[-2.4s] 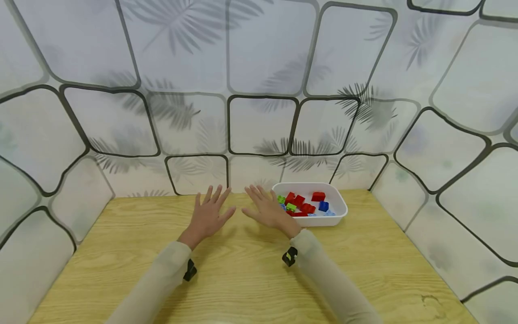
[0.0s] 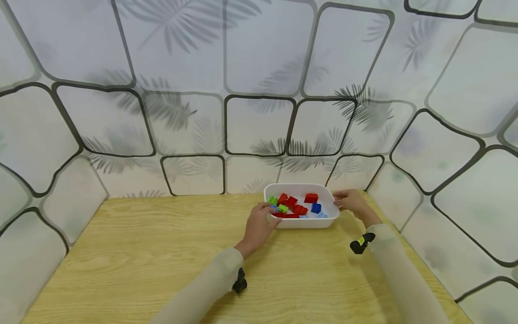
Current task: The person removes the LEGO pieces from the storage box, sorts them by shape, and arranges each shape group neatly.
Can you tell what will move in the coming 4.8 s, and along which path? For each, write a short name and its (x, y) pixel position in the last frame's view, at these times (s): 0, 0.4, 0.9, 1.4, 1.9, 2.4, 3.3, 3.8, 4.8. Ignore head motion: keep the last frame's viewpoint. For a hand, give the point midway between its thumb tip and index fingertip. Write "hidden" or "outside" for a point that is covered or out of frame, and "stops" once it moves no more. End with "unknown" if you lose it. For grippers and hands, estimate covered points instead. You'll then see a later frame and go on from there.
white plastic storage box: (301, 205) (292, 205) (275, 205) (261, 204) (249, 204) (247, 204) stops
dark blue LEGO brick: (316, 208) (316, 208) (316, 208) (316, 208) (316, 208) (316, 208) (316, 208) (316, 208) (263, 203)
left hand: (279, 216) (268, 217) (250, 218) (234, 217) (222, 218) (219, 218) (208, 200) stops
right hand: (332, 199) (323, 199) (307, 199) (293, 198) (283, 197) (281, 196) (267, 199) (261, 204) (262, 206)

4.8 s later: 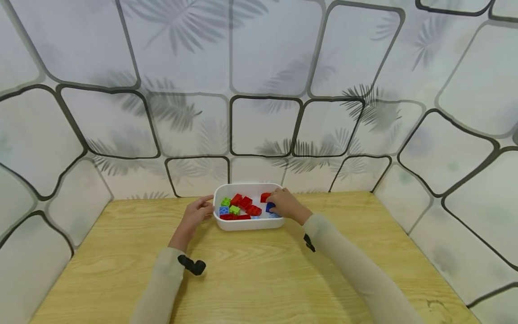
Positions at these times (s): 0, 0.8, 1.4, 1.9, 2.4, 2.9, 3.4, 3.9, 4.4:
dark blue LEGO brick: (270, 207) (268, 204) (255, 203) (232, 230) (230, 244) (226, 250) stops
right hand: (267, 208) (266, 204) (255, 203) (232, 231) (227, 245) (224, 250) (223, 250) (222, 250) (224, 239)

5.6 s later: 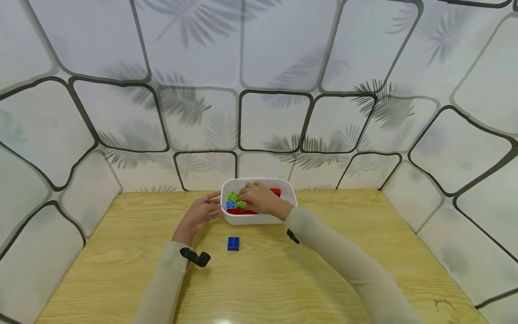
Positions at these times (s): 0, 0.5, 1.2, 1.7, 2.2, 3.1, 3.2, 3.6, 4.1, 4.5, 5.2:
lime green LEGO brick: (241, 204) (241, 204) (242, 206) (242, 207) (244, 205) (246, 212) (246, 216) (250, 231) (250, 243) stops
right hand: (240, 204) (240, 205) (240, 204) (241, 204) (242, 204) (247, 213) (248, 216) (251, 231) (251, 242) stops

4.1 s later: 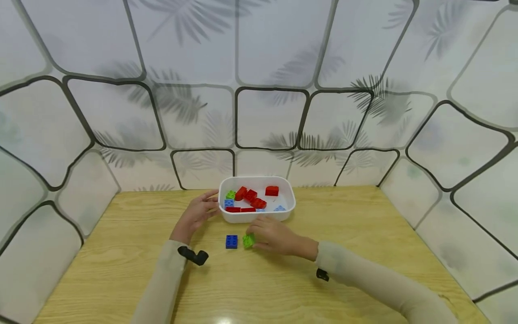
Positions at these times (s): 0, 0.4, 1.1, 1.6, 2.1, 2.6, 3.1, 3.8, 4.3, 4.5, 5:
right hand: (249, 240) (251, 239) (249, 240) (248, 240) (248, 240) (247, 240) (249, 223) (278, 201) (278, 206) (277, 206) (274, 204)

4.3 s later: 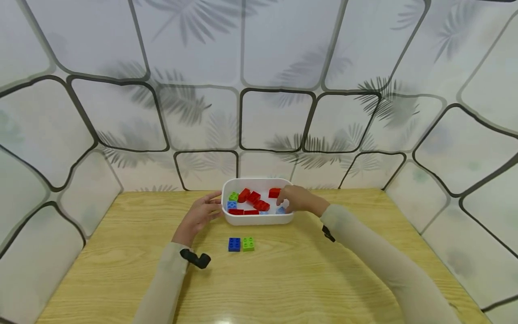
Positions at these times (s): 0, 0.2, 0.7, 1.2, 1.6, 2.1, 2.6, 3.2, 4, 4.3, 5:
pale blue LEGO brick: (281, 211) (279, 210) (276, 209) (275, 208) (274, 207) (273, 199) (271, 199) (267, 224) (263, 240) stops
right hand: (282, 209) (280, 208) (277, 207) (275, 208) (275, 206) (273, 200) (271, 201) (266, 224) (263, 241) stops

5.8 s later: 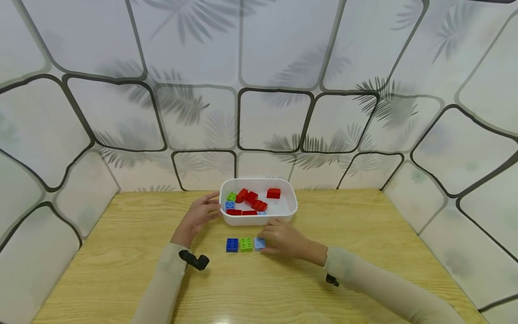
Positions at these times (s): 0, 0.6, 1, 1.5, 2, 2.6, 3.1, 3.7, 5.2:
pale blue LEGO brick: (261, 213) (261, 213) (261, 213) (261, 213) (261, 213) (261, 213) (262, 210) (262, 208) (262, 196)
right hand: (258, 245) (257, 243) (260, 229) (263, 206) (259, 210) (259, 209) (259, 210) (261, 208) (260, 196)

